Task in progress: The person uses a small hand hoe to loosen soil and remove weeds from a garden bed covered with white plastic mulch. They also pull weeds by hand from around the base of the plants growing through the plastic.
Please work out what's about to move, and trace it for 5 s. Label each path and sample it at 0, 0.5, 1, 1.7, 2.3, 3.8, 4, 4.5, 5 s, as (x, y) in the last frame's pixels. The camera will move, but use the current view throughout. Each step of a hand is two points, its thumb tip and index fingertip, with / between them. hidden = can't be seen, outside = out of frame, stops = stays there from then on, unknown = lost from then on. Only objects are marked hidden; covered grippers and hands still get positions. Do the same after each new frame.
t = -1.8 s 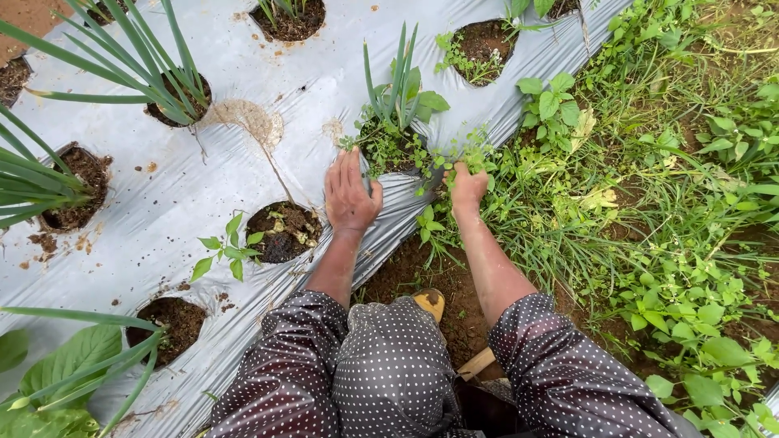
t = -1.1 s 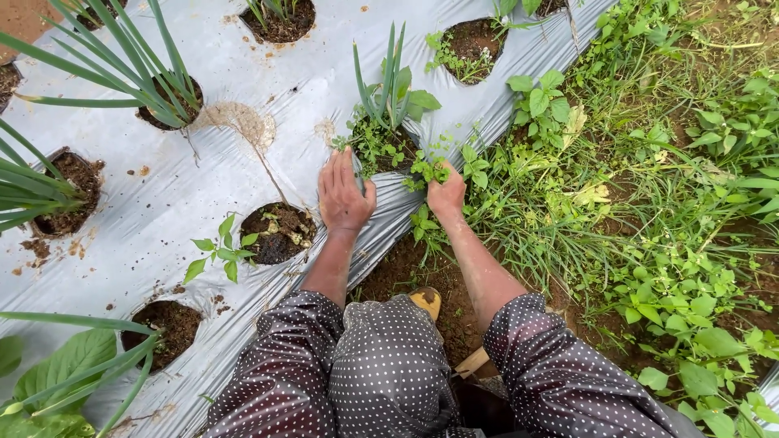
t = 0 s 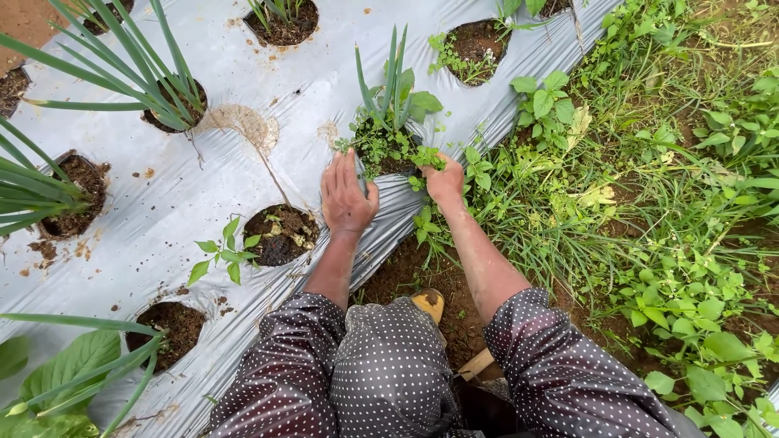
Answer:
bunch of small-leaved weeds: (426, 157) (450, 177) (402, 229) (367, 293) (312, 401) hidden hidden hidden hidden
bunch of feathery and broad-leaved weeds: (371, 144) (371, 144) (371, 144) (371, 144) (371, 144) (371, 144) (366, 141) (369, 148) (352, 173)
left hand: (367, 182)/(352, 152) (365, 183)/(351, 153) (362, 183)/(349, 153) (380, 300)/(351, 265) outside/(291, 380) (368, 225)/(355, 196) stops
right hand: (425, 167)/(427, 161) (445, 187)/(460, 180) (399, 242)/(410, 226) (353, 272)/(359, 258) (384, 284)/(384, 270) (380, 154)/(375, 154) (369, 154)/(372, 138) (369, 154)/(368, 148) (352, 170)/(343, 169)

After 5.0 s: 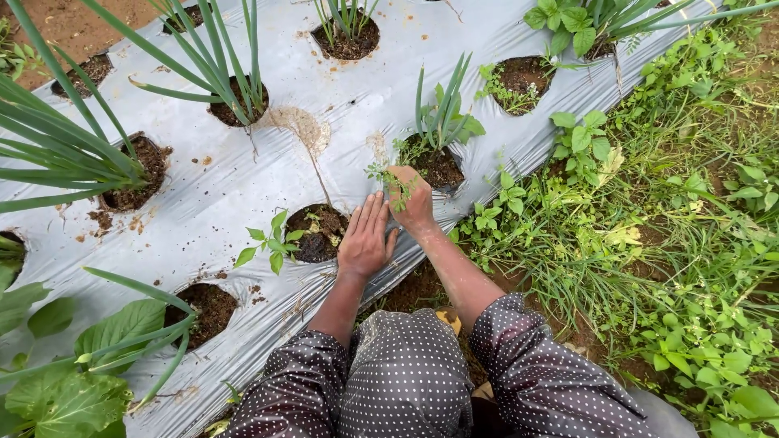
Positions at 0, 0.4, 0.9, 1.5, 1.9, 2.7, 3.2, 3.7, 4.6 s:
bunch of feathery and broad-leaved weeds: (392, 178) (414, 177) (464, 138) (458, 129) (462, 129) (460, 126) (486, 134) (486, 173) (353, 340)
left hand: (397, 230)/(388, 200) (398, 230)/(389, 200) (400, 228)/(392, 198) (400, 228)/(391, 199) (400, 226)/(392, 198) (400, 227)/(391, 198) (400, 226)/(390, 198) (400, 228)/(390, 200) (362, 368)/(351, 343)
right hand: (393, 175)/(385, 173) (416, 171)/(411, 167) (458, 145)/(460, 136) (444, 136)/(448, 139) (450, 137)/(453, 147) (445, 133)/(452, 140) (483, 126)/(482, 130) (474, 167)/(501, 180) (353, 375)/(375, 353)

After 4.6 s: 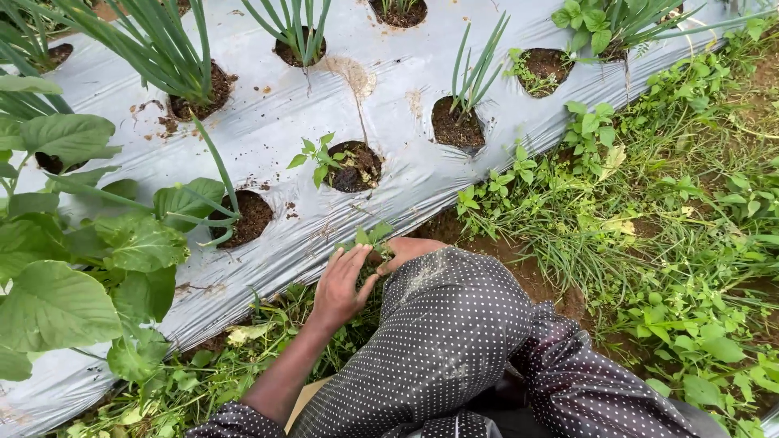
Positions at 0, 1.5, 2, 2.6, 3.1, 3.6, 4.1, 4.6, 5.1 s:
small hand hoe with wooden handle: hidden (534, 319) (534, 308) (565, 338) (562, 344) (573, 334) (586, 337) (593, 336) (594, 334)
left hand: (374, 276)/(369, 247) (414, 182)/(415, 158) (417, 182)/(416, 162) (413, 191)/(413, 159) (446, 162)/(446, 133) (446, 162)/(446, 134) (444, 165)/(450, 144) stops
right hand: (367, 274)/(387, 265) (503, 322)/(503, 335) (502, 309)/(501, 328) (536, 338)/(531, 335) (538, 336)/(539, 348) (545, 330)/(548, 340) (558, 332)/(558, 339) (561, 334)/(556, 331) (559, 331)/(556, 329)

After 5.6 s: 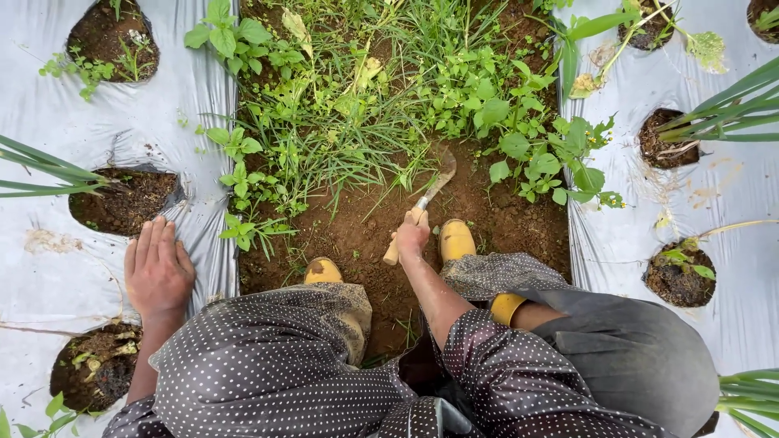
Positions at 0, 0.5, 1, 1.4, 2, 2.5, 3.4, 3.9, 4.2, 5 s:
small hand hoe with wooden handle: (422, 203) (408, 210) (414, 209) (416, 220) (419, 197) (417, 186) (410, 185) (412, 179) (400, 190) (405, 183)
right hand: (416, 214)/(415, 210) (403, 220)/(413, 215) (407, 219)/(407, 216) (408, 227)/(418, 223) (411, 208)/(417, 205) (407, 198)/(416, 197) (401, 201)/(410, 197) (402, 191)/(410, 188) (393, 206)/(404, 198) (396, 197)/(408, 191)

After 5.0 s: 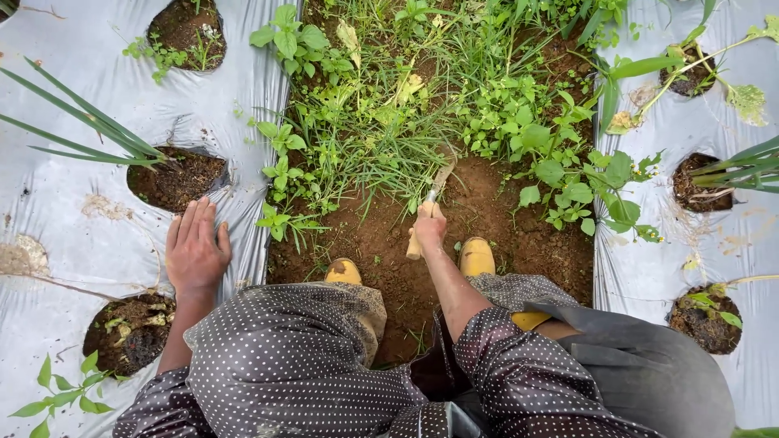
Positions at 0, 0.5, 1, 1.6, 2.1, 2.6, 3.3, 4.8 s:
small hand hoe with wooden handle: (432, 196) (426, 202) (426, 211) (429, 202) (433, 202) (431, 199) (423, 210) (441, 219)
right hand: (422, 208)/(433, 205) (419, 218)/(431, 211) (419, 225)/(431, 218) (421, 216)/(434, 211) (422, 214)/(435, 209) (421, 212)/(431, 207) (414, 225)/(428, 218) (430, 232)/(444, 226)

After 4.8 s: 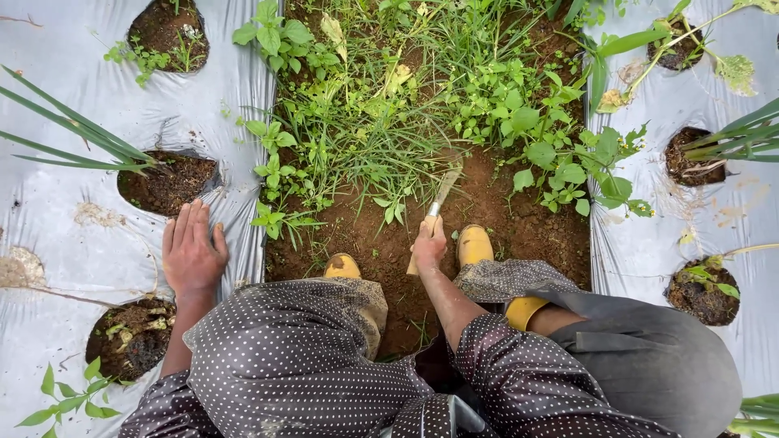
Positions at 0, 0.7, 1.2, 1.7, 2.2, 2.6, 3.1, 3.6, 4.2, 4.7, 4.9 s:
small hand hoe with wooden handle: (435, 209) (440, 199) (431, 183) (428, 178) (423, 174) (433, 176) (433, 178) (423, 174) (430, 155) (423, 163) (417, 171)
right hand: (425, 223)/(438, 216) (427, 212)/(438, 209) (418, 195)/(429, 191) (415, 188)/(428, 186) (414, 187)/(423, 182) (422, 185)/(432, 182) (421, 190)/(431, 186) (415, 190)/(424, 183) (420, 170)/(429, 168) (416, 180)/(423, 175) (413, 187)/(422, 180)

